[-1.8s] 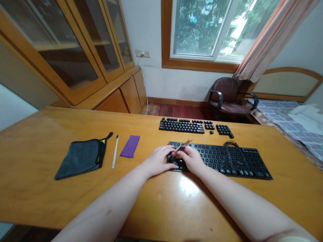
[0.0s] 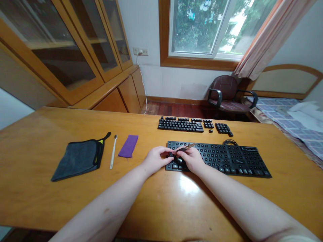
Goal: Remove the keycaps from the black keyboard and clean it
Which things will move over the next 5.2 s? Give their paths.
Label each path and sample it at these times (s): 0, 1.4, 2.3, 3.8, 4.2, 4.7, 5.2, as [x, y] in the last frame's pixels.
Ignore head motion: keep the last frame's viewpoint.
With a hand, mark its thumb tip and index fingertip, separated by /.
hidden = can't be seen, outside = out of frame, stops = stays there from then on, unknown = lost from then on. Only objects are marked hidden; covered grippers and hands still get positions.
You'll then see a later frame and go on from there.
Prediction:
left hand: [172, 158]/[175, 152] [171, 154]/[173, 151] [170, 152]/[171, 149] [171, 150]/[171, 147] [172, 155]/[171, 148] [172, 156]/[173, 150] [173, 158]/[175, 153]

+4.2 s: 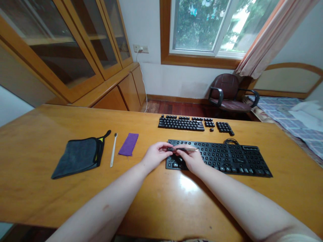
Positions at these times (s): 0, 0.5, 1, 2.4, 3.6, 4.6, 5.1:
black keycap: [170, 149] [170, 150] [171, 153] [159, 131] stops
left hand: [173, 153]/[172, 147] [172, 154]/[174, 148] [173, 156]/[176, 152] [161, 133]/[160, 129] [159, 130]/[157, 126] [158, 125]/[156, 124] unknown
right hand: [178, 151]/[174, 149] [178, 150]/[174, 148] [180, 147]/[177, 147] [183, 144]/[180, 144] stops

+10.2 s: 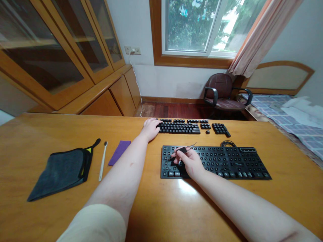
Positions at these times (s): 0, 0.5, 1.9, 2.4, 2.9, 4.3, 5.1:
black-handled wire keycap puller: [182, 151] [182, 151] [182, 150] [183, 151] [178, 157] [181, 152] [181, 157]
black keycap: [171, 173] [171, 173] [171, 173] [171, 173] hidden [173, 164] [167, 159]
left hand: [158, 127]/[163, 122] [158, 127]/[162, 122] [156, 125]/[161, 118] [152, 145]/[157, 140] [175, 184]/[176, 159] [172, 181]/[175, 158] [168, 163]/[167, 156]
right hand: [178, 151]/[176, 151] [178, 151]/[176, 151] [177, 151]/[176, 151] [181, 149]/[177, 150] [173, 160]/[171, 167] [175, 156]/[172, 160] [175, 158]/[171, 157]

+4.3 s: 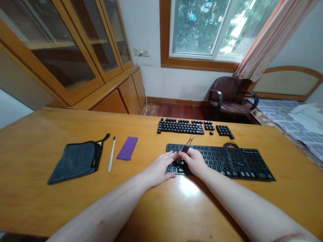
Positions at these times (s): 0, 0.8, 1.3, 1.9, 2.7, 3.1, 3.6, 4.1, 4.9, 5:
black-handled wire keycap puller: [185, 149] [185, 154] [185, 155] [185, 157] [185, 158] [185, 158] [184, 156] [185, 154] [187, 151] [187, 151]
black keycap: [177, 160] [172, 155] [171, 155] [171, 159] [171, 160] [171, 159] [171, 162] [173, 163] [166, 149] [166, 134]
left hand: [175, 176]/[179, 155] [172, 159]/[172, 153] [174, 159]/[169, 153] [175, 164]/[173, 158] [174, 164]/[175, 160] [173, 162]/[172, 157] [174, 168]/[173, 157] [175, 167]/[179, 163] [169, 152]/[167, 148] [165, 136]/[162, 131]
right hand: [179, 153]/[176, 157] [179, 154]/[175, 154] [178, 156]/[174, 155] [177, 159]/[173, 158] [176, 161]/[172, 160] [177, 160]/[173, 158] [176, 160]/[173, 160] [177, 156]/[176, 162] [180, 152]/[178, 155] [180, 151]/[179, 154]

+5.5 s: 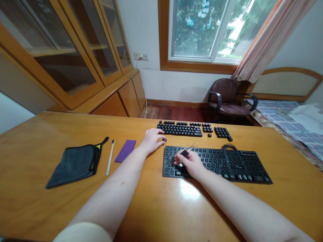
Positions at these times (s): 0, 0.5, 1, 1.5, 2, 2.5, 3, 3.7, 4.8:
left hand: [165, 143]/[166, 141] [164, 142]/[165, 140] [165, 140]/[166, 138] [166, 142]/[167, 138] [163, 139]/[164, 137] [162, 137]/[163, 134] [161, 137]/[161, 136] [161, 136]/[162, 135] [180, 179]/[180, 154]

